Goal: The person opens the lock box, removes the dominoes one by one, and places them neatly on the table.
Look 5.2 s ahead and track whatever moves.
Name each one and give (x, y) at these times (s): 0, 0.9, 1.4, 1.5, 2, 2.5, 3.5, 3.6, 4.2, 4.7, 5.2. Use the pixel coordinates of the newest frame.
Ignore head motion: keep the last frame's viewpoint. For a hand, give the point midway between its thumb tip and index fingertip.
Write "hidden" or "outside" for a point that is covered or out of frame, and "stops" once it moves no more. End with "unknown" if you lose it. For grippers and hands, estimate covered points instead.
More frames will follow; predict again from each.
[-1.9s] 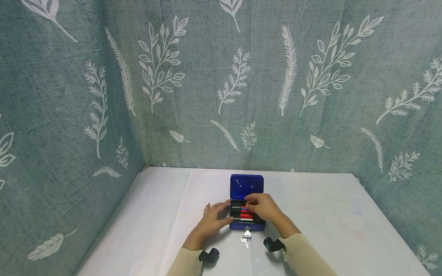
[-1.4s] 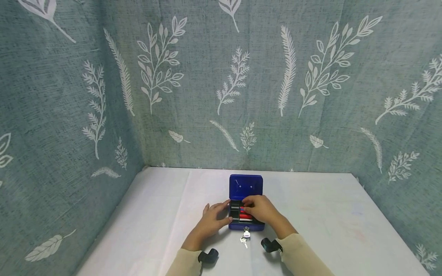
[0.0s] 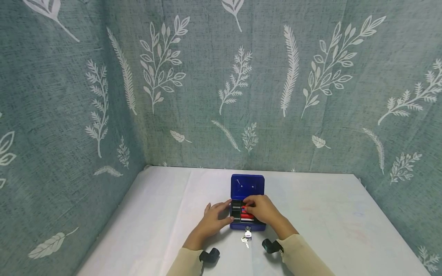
red domino: (246, 205) (247, 204) (248, 203) (249, 203) (252, 203) (255, 202) (265, 202) (267, 201) (272, 203) (276, 206) (279, 209)
right hand: (238, 205) (240, 202) (242, 200) (243, 199) (246, 197) (249, 196) (259, 196) (261, 196) (266, 198) (271, 201) (274, 204)

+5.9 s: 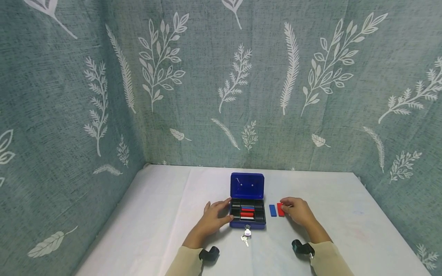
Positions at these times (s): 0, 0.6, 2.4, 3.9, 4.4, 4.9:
right hand: (275, 204) (272, 206) (274, 207) (267, 205) (260, 203) (251, 201)

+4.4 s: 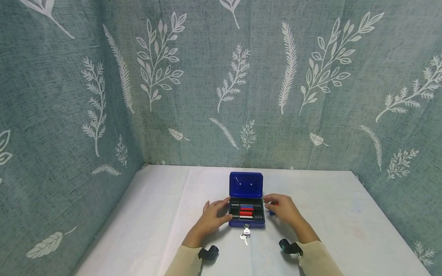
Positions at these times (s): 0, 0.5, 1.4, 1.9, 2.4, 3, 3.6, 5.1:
right hand: (258, 202) (249, 201) (240, 203) (239, 205) (239, 205) (239, 205) (240, 205) (244, 198)

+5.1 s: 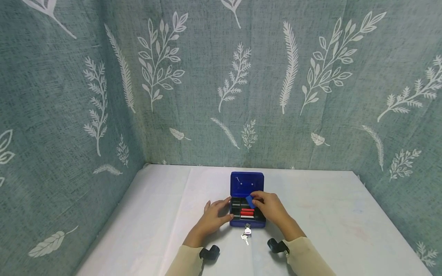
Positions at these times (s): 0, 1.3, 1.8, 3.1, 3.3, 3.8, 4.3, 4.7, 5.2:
blue domino: (250, 202) (255, 201) (258, 200) (272, 201) (275, 201) (280, 202) (282, 204) (284, 205) (286, 206)
right hand: (245, 198) (250, 195) (254, 196) (267, 196) (270, 197) (275, 198) (278, 200) (280, 201) (281, 202)

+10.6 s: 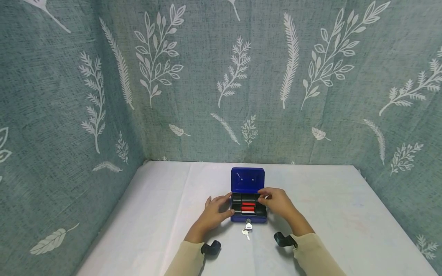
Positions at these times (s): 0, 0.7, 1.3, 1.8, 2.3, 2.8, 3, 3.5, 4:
right hand: (252, 196) (244, 198) (241, 201) (240, 203) (241, 203) (241, 203) (241, 203) (241, 201) (243, 199)

